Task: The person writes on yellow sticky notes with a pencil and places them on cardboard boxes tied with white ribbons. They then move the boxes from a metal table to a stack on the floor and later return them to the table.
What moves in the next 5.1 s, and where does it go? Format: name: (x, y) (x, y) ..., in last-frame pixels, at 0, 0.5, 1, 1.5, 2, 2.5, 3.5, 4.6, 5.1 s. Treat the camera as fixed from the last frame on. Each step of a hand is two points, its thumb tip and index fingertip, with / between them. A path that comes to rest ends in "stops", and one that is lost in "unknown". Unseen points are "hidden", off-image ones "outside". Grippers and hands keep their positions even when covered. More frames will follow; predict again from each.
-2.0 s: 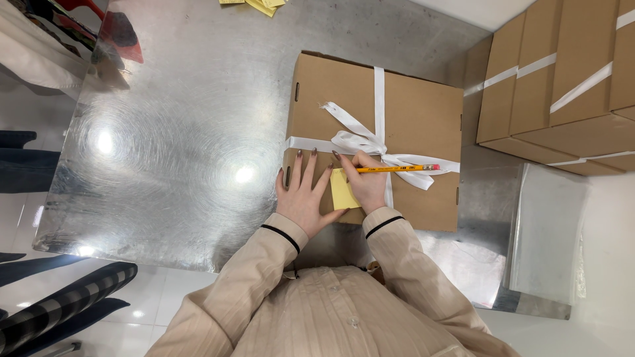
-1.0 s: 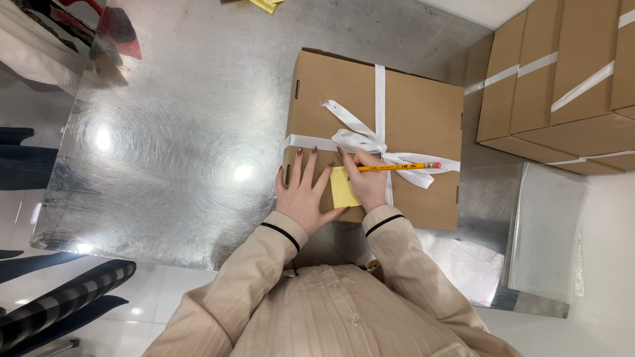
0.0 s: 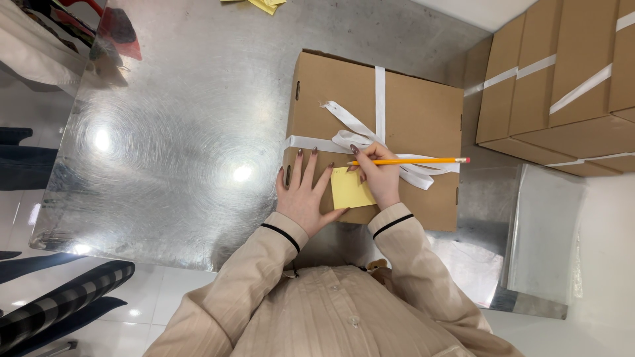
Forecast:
yellow pencil with pink eraser: (409, 161) (399, 170) (392, 173) (392, 172) (392, 174) (395, 173) (398, 173) (402, 172) (403, 171)
right hand: (354, 148)/(358, 159) (349, 155)/(355, 173) (343, 158)/(352, 174) (343, 158)/(352, 175) (346, 156)/(355, 175) (350, 156)/(357, 174) (348, 157)/(357, 174) (356, 154)/(365, 175) (357, 154)/(365, 173)

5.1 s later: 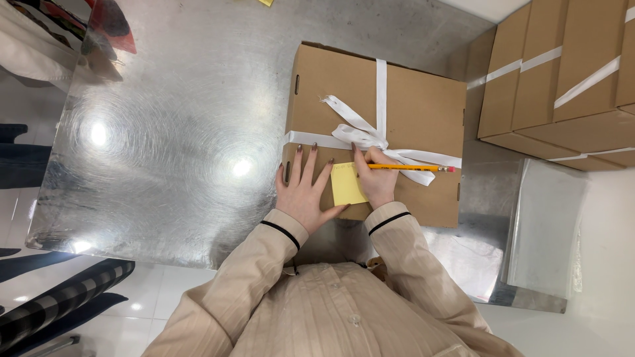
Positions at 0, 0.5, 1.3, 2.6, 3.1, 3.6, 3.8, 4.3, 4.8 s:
yellow pencil with pink eraser: (404, 168) (404, 168) (407, 166) (417, 163) (407, 168) (416, 164) (412, 166) stops

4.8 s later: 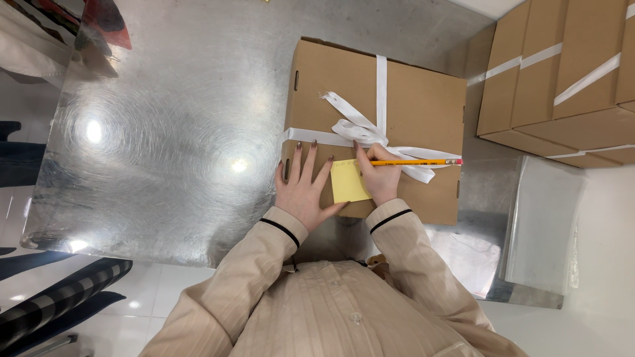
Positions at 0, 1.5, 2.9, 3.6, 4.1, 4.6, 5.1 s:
yellow pencil with pink eraser: (409, 163) (422, 151) (416, 163) (409, 160) (412, 159) stops
right hand: (357, 147)/(364, 167) (367, 146)/(369, 150) (369, 144)/(371, 165) (365, 143)/(370, 164) (367, 143)/(371, 166) (369, 143)/(372, 165) (372, 141)/(374, 166)

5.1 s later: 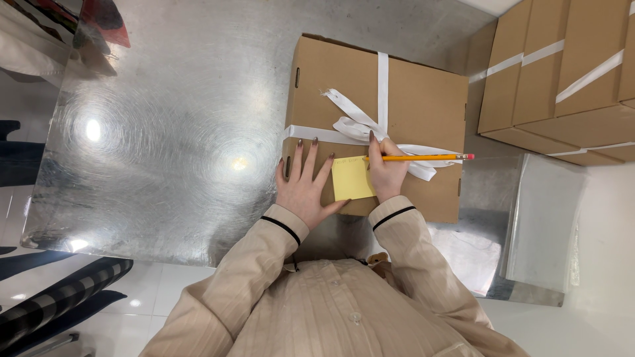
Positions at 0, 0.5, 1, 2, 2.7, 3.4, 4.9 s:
yellow pencil with pink eraser: (418, 158) (424, 160) (418, 163) (416, 164) (419, 159) (429, 165) (418, 161)
right hand: (373, 139)/(375, 163) (375, 138)/(373, 154) (369, 143)/(374, 163) (370, 143)/(373, 163) (371, 142)/(374, 165) (374, 137)/(371, 149) (365, 141)/(371, 163)

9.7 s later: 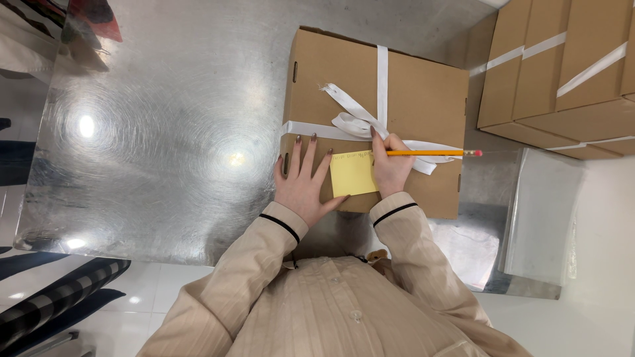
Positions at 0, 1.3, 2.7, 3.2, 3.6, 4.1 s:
yellow pencil with pink eraser: (426, 153) (428, 151) (387, 160) stops
right hand: (376, 134)/(379, 157) (380, 135)/(382, 158) (334, 147)/(346, 168) (336, 146)/(347, 166) (336, 145)/(346, 166) (342, 144)/(351, 166)

